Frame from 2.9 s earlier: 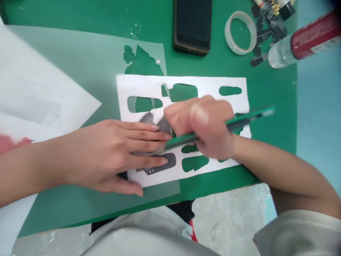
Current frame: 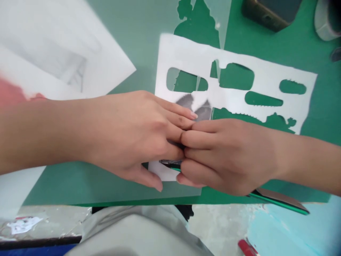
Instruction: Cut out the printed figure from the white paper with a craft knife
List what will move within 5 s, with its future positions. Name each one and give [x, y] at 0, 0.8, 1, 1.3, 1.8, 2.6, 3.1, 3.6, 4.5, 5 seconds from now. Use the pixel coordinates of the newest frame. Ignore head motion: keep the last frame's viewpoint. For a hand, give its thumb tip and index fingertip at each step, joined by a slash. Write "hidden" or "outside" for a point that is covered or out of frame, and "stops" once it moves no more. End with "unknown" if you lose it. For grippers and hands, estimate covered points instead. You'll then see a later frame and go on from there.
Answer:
green craft knife: [240, 190] [242, 193] [242, 193] [249, 196] [248, 197] [256, 204] hidden hidden hidden hidden
left hand: [163, 188]/[177, 159] [161, 189]/[178, 160] [161, 188]/[178, 160] [165, 189]/[180, 160] [163, 188]/[180, 160] [161, 186]/[186, 158] [161, 188]/[196, 162] [159, 187]/[197, 161] [159, 186]/[195, 160] [161, 187]/[195, 157]
right hand: [180, 177]/[203, 169] [181, 175]/[203, 170] [183, 176]/[204, 172] [185, 175]/[205, 173] [187, 174]/[205, 175] [188, 195]/[210, 181] unknown

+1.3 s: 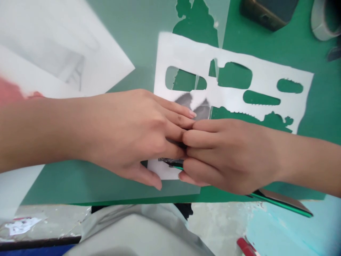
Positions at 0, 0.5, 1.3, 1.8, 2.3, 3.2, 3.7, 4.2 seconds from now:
green craft knife: [247, 193] [246, 194] [254, 201] hidden hidden hidden hidden outside
left hand: [164, 187]/[179, 159] [163, 187]/[179, 159] [160, 184]/[185, 157] [160, 187]/[195, 160] [158, 185]/[196, 159] [159, 185]/[194, 158] stops
right hand: [184, 173]/[204, 172] [186, 173]/[204, 173] [187, 192]/[209, 179] unknown

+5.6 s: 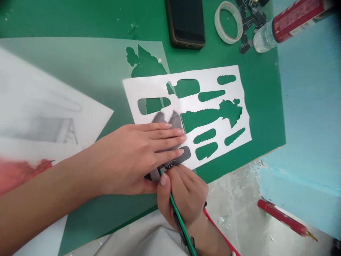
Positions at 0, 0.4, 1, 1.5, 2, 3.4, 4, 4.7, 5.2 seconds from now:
green craft knife: [178, 215] [175, 210] [173, 207] [171, 205] [169, 205] [171, 205] stops
left hand: [170, 181]/[185, 152] [170, 180]/[184, 152] [171, 174]/[184, 151] [171, 175]/[184, 151] [175, 175]/[186, 151] [173, 177]/[183, 151] [173, 180]/[184, 151] stops

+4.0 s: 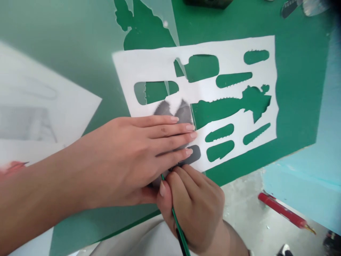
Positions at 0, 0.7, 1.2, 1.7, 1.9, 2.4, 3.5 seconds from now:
left hand: [178, 187]/[192, 151] [178, 186]/[193, 151] [176, 187]/[193, 151] [174, 191]/[193, 153] stops

